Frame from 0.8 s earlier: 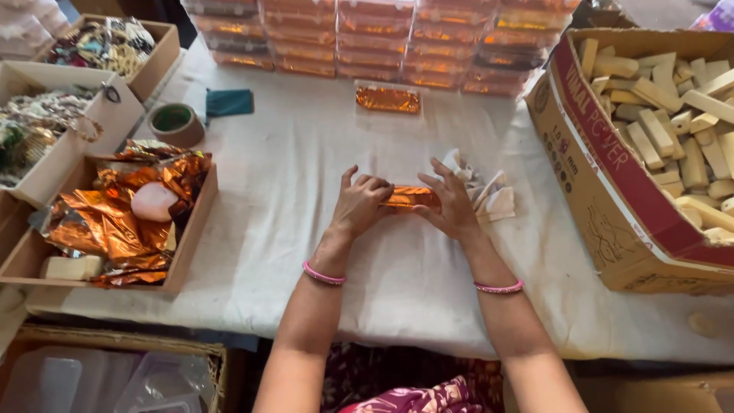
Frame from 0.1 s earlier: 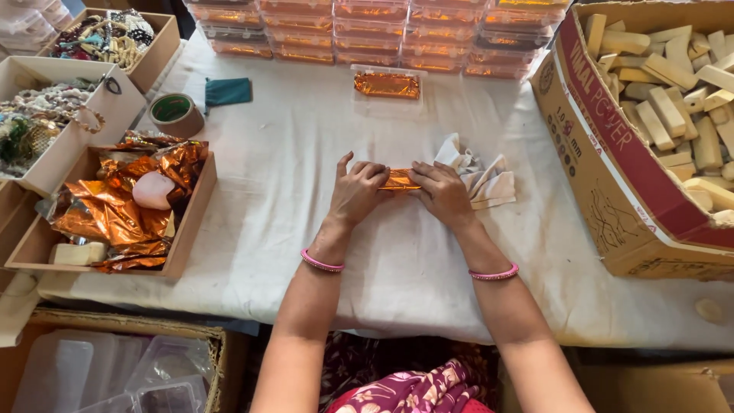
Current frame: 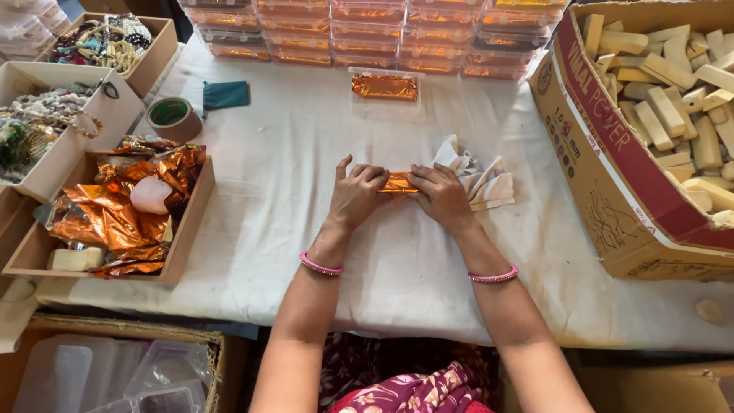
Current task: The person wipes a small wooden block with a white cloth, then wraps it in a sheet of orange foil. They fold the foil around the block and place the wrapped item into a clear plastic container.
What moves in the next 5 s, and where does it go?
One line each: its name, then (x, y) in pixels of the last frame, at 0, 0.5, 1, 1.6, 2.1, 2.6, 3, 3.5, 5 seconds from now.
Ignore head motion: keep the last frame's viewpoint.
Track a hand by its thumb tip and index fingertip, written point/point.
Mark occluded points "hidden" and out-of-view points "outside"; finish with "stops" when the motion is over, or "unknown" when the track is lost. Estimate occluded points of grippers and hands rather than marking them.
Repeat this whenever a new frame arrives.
orange foil-wrapped block: (397, 182) (403, 167) (390, 158) (390, 157) (390, 157) (395, 156) (400, 160) (415, 193) (404, 143)
clear plastic container with hinged lid: (385, 92) (385, 92) (385, 92) (385, 92) (385, 92) (385, 92) (385, 92) (394, 139) (397, 132)
left hand: (391, 196)/(387, 176) (390, 176)/(390, 158) (384, 169)/(384, 158) (385, 170)/(384, 152) (384, 169)/(384, 153) (374, 163)/(383, 154) (377, 168)/(384, 158) (390, 199)/(398, 186) (387, 165)/(382, 137)
right hand: (409, 194)/(409, 176) (416, 179)/(417, 165) (399, 171)/(399, 154) (398, 170)/(398, 143) (401, 169)/(397, 151) (407, 161)/(403, 145) (381, 119)/(389, 101) (406, 167)/(409, 158) (420, 139)/(409, 133)

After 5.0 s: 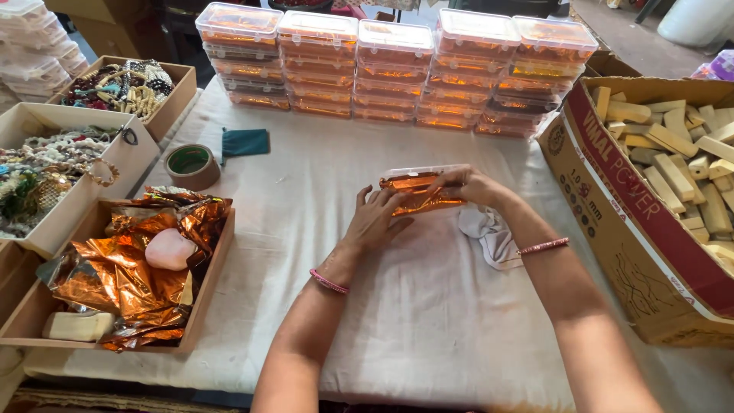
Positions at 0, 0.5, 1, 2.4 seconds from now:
clear plastic container with hinged lid: (422, 192) (424, 199) (427, 201) (434, 201)
left hand: (411, 222)/(407, 194) (407, 212)/(405, 199) (401, 204)/(403, 196) (408, 203)/(392, 181)
right hand: (441, 196)/(431, 190) (439, 207)/(427, 201) (439, 206)/(426, 198) (471, 197)/(478, 185)

